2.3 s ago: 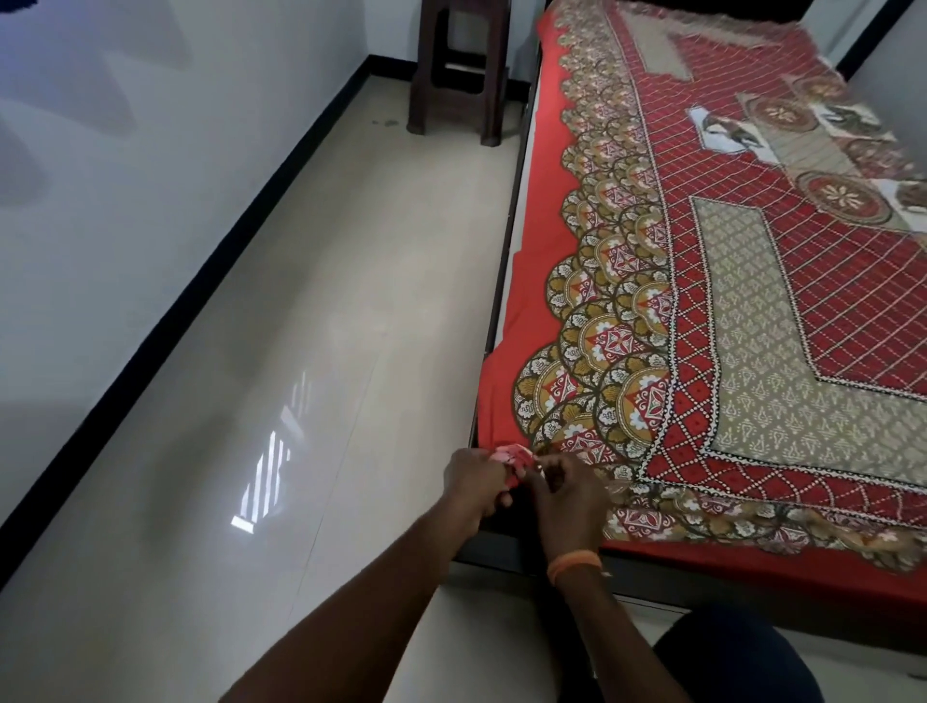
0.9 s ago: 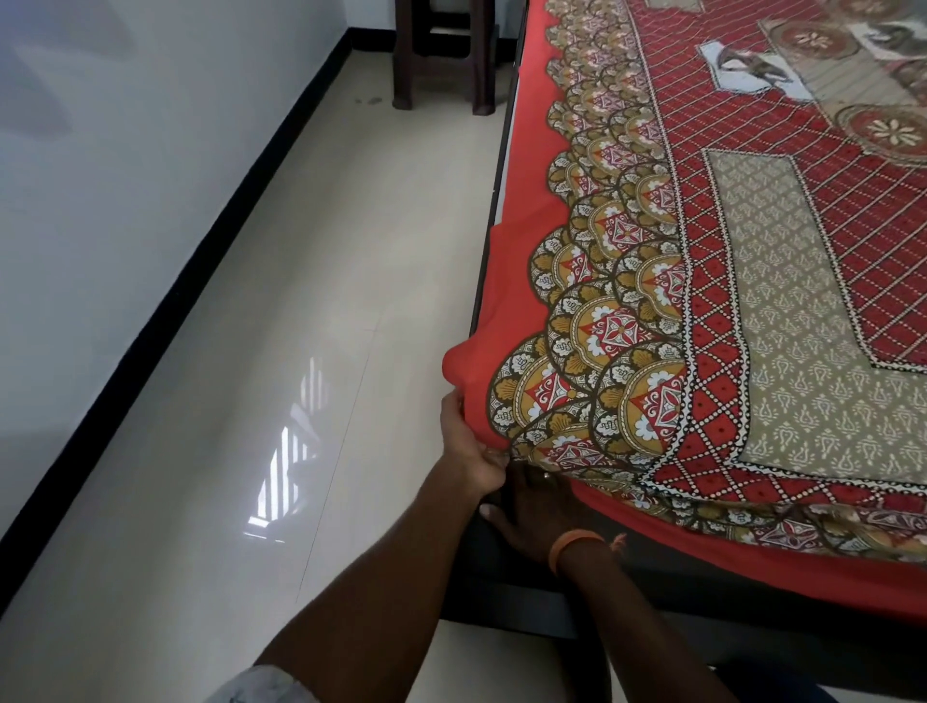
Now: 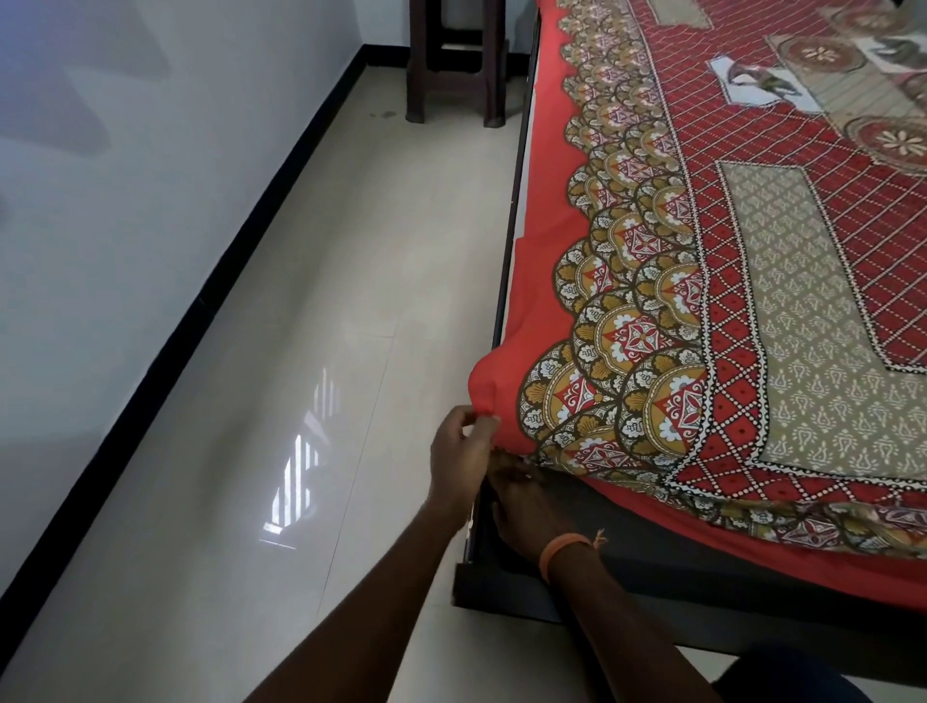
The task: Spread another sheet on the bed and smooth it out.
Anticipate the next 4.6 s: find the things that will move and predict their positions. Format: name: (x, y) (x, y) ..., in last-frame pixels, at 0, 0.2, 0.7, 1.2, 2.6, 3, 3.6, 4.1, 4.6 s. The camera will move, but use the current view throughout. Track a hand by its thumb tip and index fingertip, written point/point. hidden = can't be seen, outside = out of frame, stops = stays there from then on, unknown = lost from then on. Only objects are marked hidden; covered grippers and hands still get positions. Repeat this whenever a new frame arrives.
red patterned bedsheet: (731, 239) (730, 239) (736, 236) (748, 238) (847, 251) (854, 279) (864, 268) (850, 250) (849, 264)
left hand: (493, 412)/(493, 410) (491, 373)/(491, 392) (479, 405)/(483, 414) (489, 385)/(501, 418) (710, 571)/(726, 535) (786, 556)/(763, 497) (720, 574)/(733, 512) (775, 543)/(725, 483) (809, 570)/(798, 545)
right hand: (494, 498)/(485, 460) (496, 465)/(497, 445) (524, 430)/(522, 422) (529, 429)/(526, 382) (755, 570)/(745, 536) (777, 548)/(780, 513) (793, 558)/(783, 539) (741, 509)/(738, 497) (826, 589)/(796, 547)

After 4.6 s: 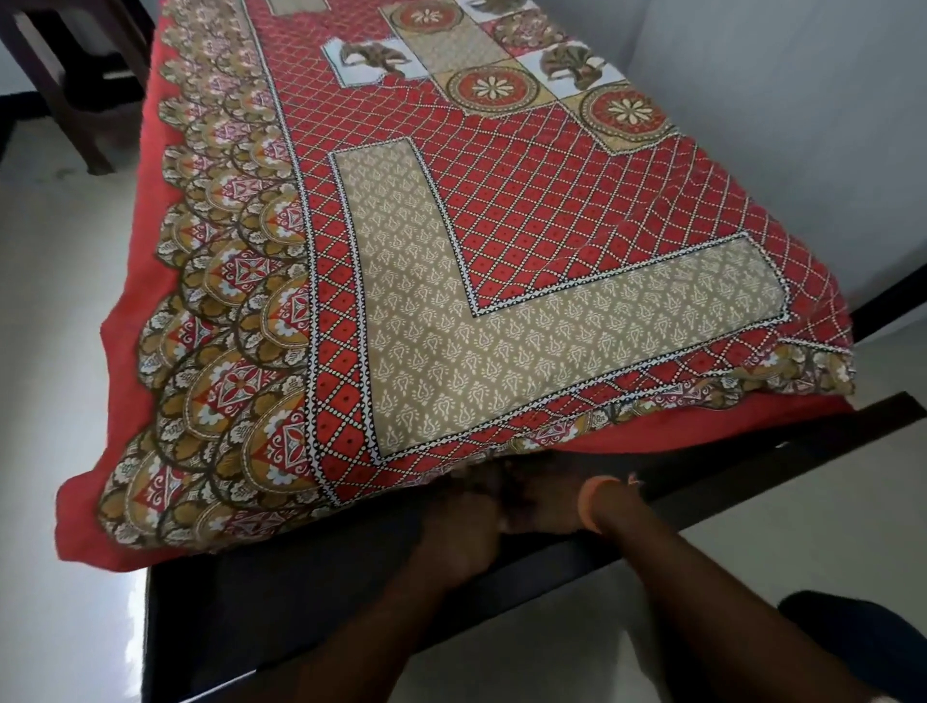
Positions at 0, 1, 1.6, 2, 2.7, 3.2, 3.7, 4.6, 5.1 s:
red patterned bedsheet: (427, 225) (490, 227) (536, 232) (535, 215) (643, 173) (677, 164) (654, 162) (633, 153) (613, 161)
left hand: (496, 509)/(496, 485) (646, 447)/(631, 439) (721, 394)/(718, 359) (750, 408)/(744, 374) (852, 335)/(892, 279) (815, 316)/(841, 311) (870, 293)/(872, 285) (815, 313)/(801, 293) (821, 319)/(803, 297)
right hand: (497, 525)/(492, 488) (659, 440)/(662, 440) (741, 374)/(737, 369) (769, 378)/(765, 364) (846, 319)/(845, 305) (826, 355)/(810, 330) (875, 349)/(870, 347) (820, 289)/(763, 293) (793, 333)/(780, 322)

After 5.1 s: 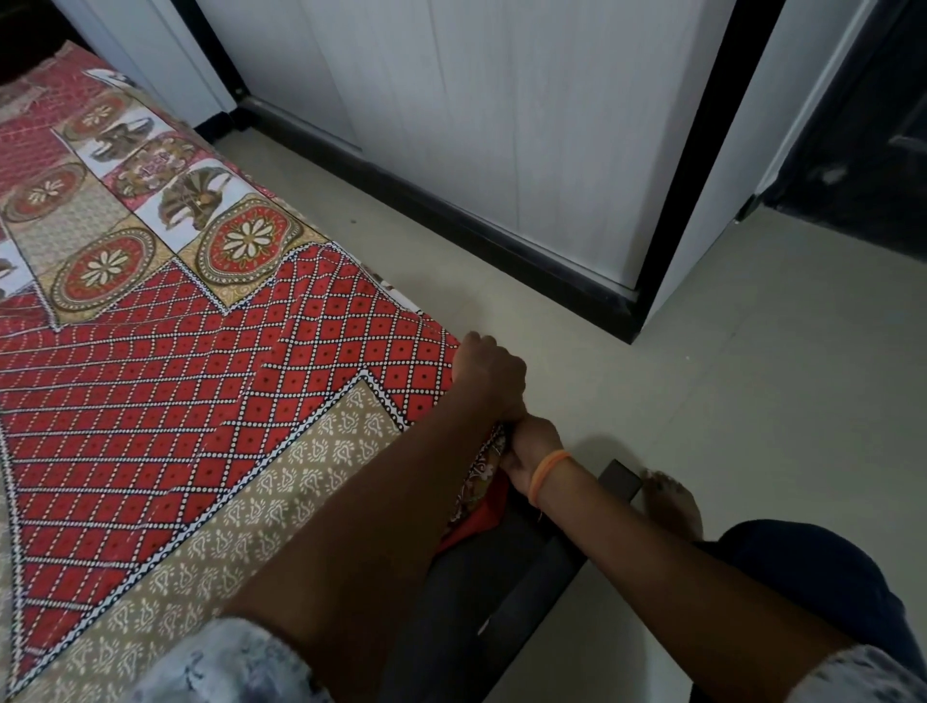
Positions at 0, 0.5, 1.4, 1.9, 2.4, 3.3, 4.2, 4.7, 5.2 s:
red patterned bedsheet: (152, 377) (161, 369) (134, 396) (111, 398) (116, 392) (165, 352) (118, 451) stops
left hand: (520, 396)/(501, 371) (530, 377)/(500, 367) (512, 384)/(510, 361) (514, 389)/(501, 380) (513, 377)/(502, 364) (498, 356)/(482, 362) (449, 114)/(443, 151) (354, 153)/(361, 180) (196, 40)/(206, 33)
right hand: (507, 417)/(487, 413) (533, 382)/(467, 392) (491, 433)/(428, 434) (518, 405)/(477, 399) (487, 403)/(458, 412) (490, 365)/(463, 371) (479, 109)/(508, 102) (416, 127)/(437, 135) outside/(237, 3)

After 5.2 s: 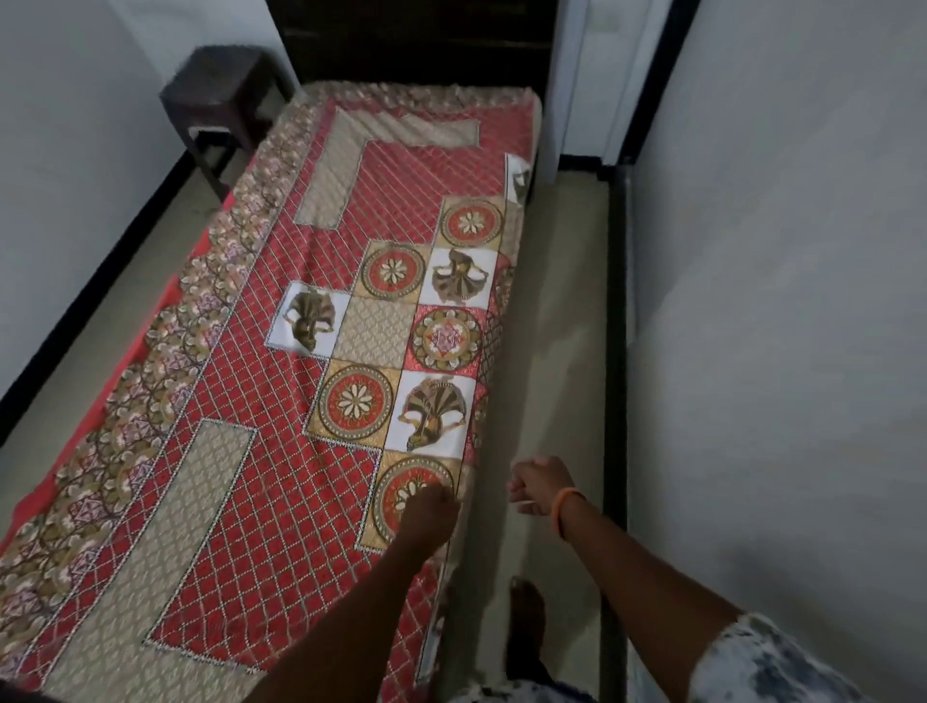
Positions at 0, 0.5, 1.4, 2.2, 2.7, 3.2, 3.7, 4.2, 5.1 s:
red patterned bedsheet: (297, 377) (297, 377) (421, 92) (420, 116) (440, 123) (454, 142) (460, 139) (458, 161) (449, 138)
left hand: (455, 488)/(457, 503) (501, 224)/(508, 224) (519, 92)/(522, 84) (526, 110)/(532, 113) (545, 115)/(551, 116) (544, 120)/(537, 126) (547, 101)/(549, 102) (548, 126)/(549, 134) (535, 123)/(529, 124)
right hand: (516, 455)/(515, 461) (548, 199)/(548, 205) (531, 62)/(532, 62) (529, 98)/(533, 98) (545, 88)/(555, 90) (546, 95)/(545, 103) (542, 97)/(544, 111) (539, 110)/(537, 119) (536, 94)/(543, 93)

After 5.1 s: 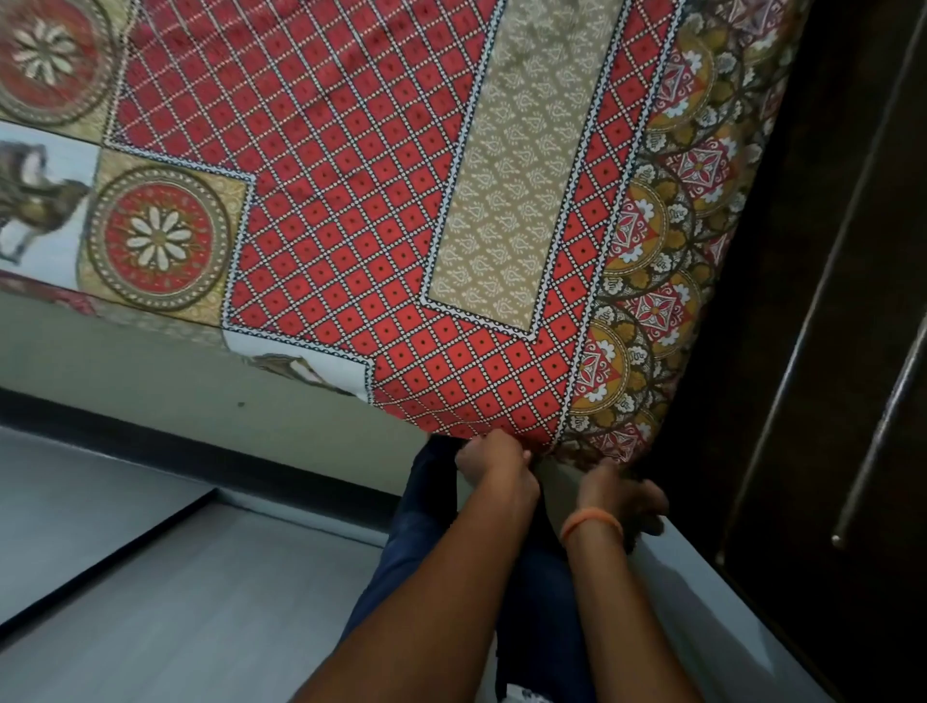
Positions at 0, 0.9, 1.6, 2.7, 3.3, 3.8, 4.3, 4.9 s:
red patterned bedsheet: (384, 196) (357, 151) (292, 157) (65, 158) (7, 132) outside outside outside
left hand: (506, 445)/(511, 429) (417, 358)/(380, 338) (366, 306)/(341, 279) (218, 339)/(220, 331) (191, 361)/(198, 366) outside outside outside
right hand: (610, 467)/(626, 487) (485, 290)/(504, 265) (408, 338)/(438, 301) (188, 345)/(158, 327) (133, 324)/(97, 312) outside outside outside

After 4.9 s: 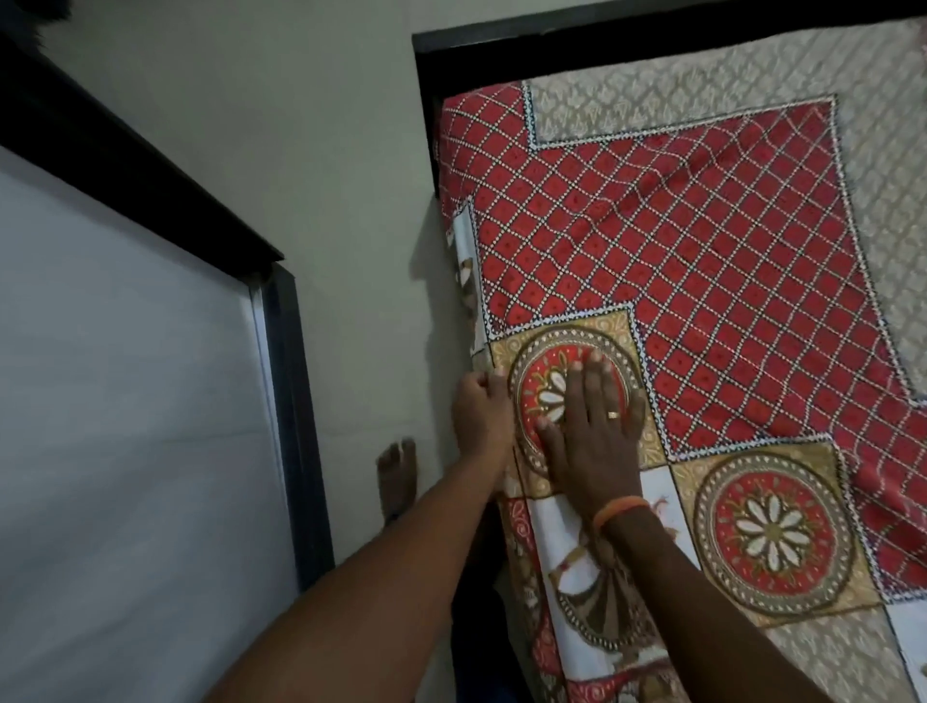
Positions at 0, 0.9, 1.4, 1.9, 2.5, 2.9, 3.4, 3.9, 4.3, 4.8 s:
red patterned bedsheet: (695, 362) (625, 258) (652, 259) (666, 231) (693, 191) (694, 153) (720, 155) (752, 130) (757, 146) (737, 136)
left hand: (489, 371)/(493, 387) (456, 244)/(458, 264) (466, 245)/(483, 265) (430, 154)/(423, 154) (480, 77)/(475, 84) (489, 76)/(486, 84) (541, 88)/(552, 73) (539, 74)/(537, 68) (555, 94)/(546, 87) (591, 77)/(589, 108)
right hand: (546, 407)/(579, 361) (477, 306)/(498, 259) (532, 227)/(582, 211) (506, 215)/(506, 207) (579, 81)/(581, 76) (564, 63)/(563, 67) (617, 140)/(645, 176) (555, 55)/(594, 55) (593, 96)/(643, 120) (604, 60)/(617, 77)

